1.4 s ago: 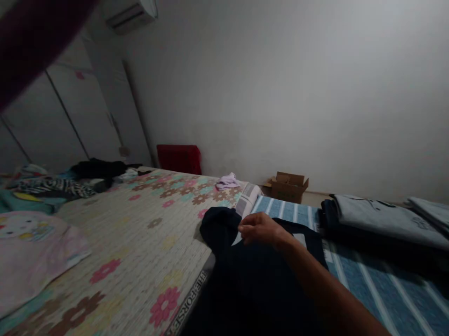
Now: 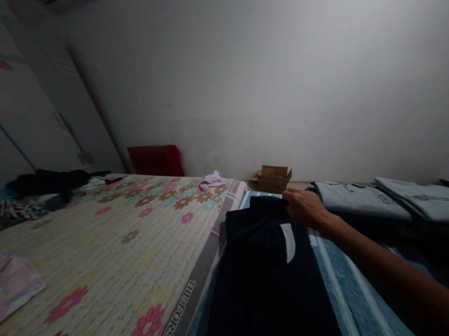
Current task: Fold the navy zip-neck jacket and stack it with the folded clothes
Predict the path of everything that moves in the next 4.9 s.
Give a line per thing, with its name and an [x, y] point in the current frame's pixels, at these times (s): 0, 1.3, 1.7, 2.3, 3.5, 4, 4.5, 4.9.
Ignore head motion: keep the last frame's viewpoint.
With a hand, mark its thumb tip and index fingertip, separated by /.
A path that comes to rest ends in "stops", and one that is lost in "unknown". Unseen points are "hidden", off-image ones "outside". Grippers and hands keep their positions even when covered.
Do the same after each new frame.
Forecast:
navy zip-neck jacket: [267, 275] [279, 279] [281, 280] [279, 272] [276, 267] [275, 262] [278, 263] [280, 262]
right hand: [289, 202]/[285, 204] [391, 270]/[386, 278] [397, 315]/[382, 316] [263, 216]/[265, 218] [259, 215]/[262, 219] [288, 231]/[290, 230] [320, 256]/[322, 257] [322, 257]/[324, 259]

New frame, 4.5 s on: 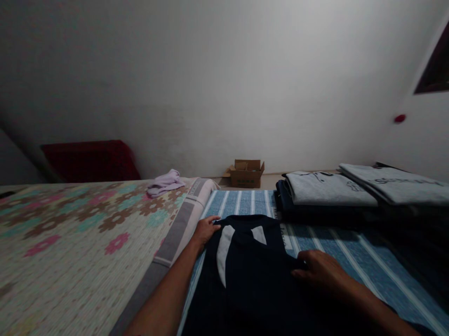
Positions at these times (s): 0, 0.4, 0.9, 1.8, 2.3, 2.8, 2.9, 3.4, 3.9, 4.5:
right hand: [297, 271]/[300, 269] [299, 270]/[301, 272] [300, 273]/[306, 277] [310, 271]/[322, 279] [311, 274]/[322, 282] [312, 273]/[323, 281] [312, 274]/[323, 281] [314, 274]/[326, 283] [321, 273]/[337, 284] [319, 281]/[328, 287]

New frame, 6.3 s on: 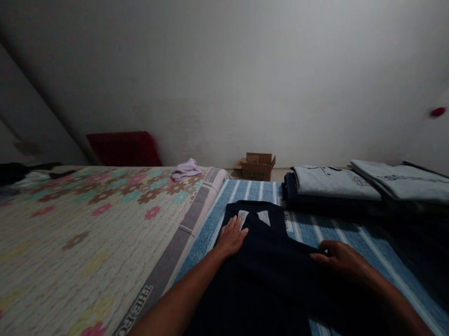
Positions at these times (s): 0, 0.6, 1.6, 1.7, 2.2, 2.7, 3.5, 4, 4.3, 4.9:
navy zip-neck jacket: [254, 269] [255, 272] [259, 290] [258, 293] outside outside outside outside outside outside
left hand: [246, 230]/[240, 219] [255, 234]/[242, 219] [251, 227]/[245, 220] [243, 230]/[241, 224] outside unknown
right hand: [313, 254]/[318, 257] [347, 285]/[338, 272] [357, 291]/[356, 279] [341, 300]/[338, 288] outside unknown

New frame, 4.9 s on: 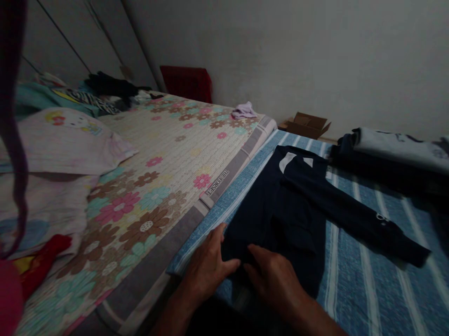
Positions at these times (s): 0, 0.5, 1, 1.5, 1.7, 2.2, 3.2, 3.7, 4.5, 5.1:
left hand: [233, 259]/[227, 225] [235, 257]/[231, 226] [230, 243]/[231, 230] [242, 250]/[243, 235] [253, 248]/[254, 241] [247, 250]/[252, 233] [233, 250]/[246, 229] [229, 231]/[239, 211] [234, 231]/[244, 215] [236, 240]/[248, 225]
right hand: [249, 265]/[245, 253] [249, 260]/[249, 259] [249, 259]/[249, 258] [282, 221]/[275, 217] [284, 215]/[277, 217] [274, 227]/[268, 224] [267, 229]/[263, 218] [238, 242]/[245, 215] [235, 232]/[232, 215] [228, 254]/[224, 227]

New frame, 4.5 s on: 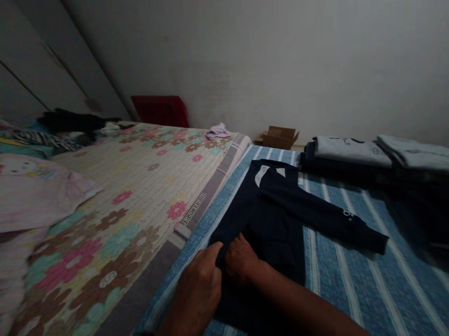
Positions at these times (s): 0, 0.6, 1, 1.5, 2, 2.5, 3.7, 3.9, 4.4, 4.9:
left hand: [212, 265]/[223, 243] [216, 274]/[229, 252] [225, 284]/[239, 260] [230, 278]/[241, 271] [223, 297]/[231, 279] [219, 310]/[223, 314] [246, 275]/[250, 248] [247, 279]/[250, 249] [245, 279]/[249, 249] [248, 284]/[252, 253]
right hand: [218, 263]/[214, 244] [211, 292]/[205, 260] [210, 322]/[199, 307] outside [240, 320]/[238, 325] [229, 316]/[229, 318] [270, 193]/[267, 194] [266, 197]/[260, 191] [245, 208]/[250, 193] [237, 223]/[243, 202]

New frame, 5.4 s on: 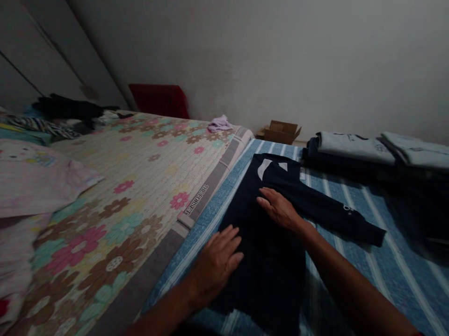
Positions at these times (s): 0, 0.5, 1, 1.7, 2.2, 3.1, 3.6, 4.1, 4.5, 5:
navy zip-neck jacket: [264, 213] [265, 215] [265, 214] [264, 216] [264, 214] [262, 210] [266, 211] [262, 209] [260, 207] [259, 204]
left hand: [240, 256]/[243, 239] [238, 264]/[245, 248] [232, 264]/[241, 250] [223, 265]/[231, 244] [228, 292]/[232, 247] [241, 290]/[253, 269] [253, 284]/[266, 272] [251, 288]/[266, 260] [247, 254]/[260, 237] [250, 251]/[254, 223]
right hand: [258, 202]/[258, 192] [245, 261]/[242, 244] [300, 266]/[291, 257] [256, 259]/[248, 253] [257, 253]/[254, 255] [270, 236]/[265, 237] [267, 213]/[256, 207] [261, 206]/[255, 208] [264, 192]/[263, 187] [265, 187]/[262, 183]

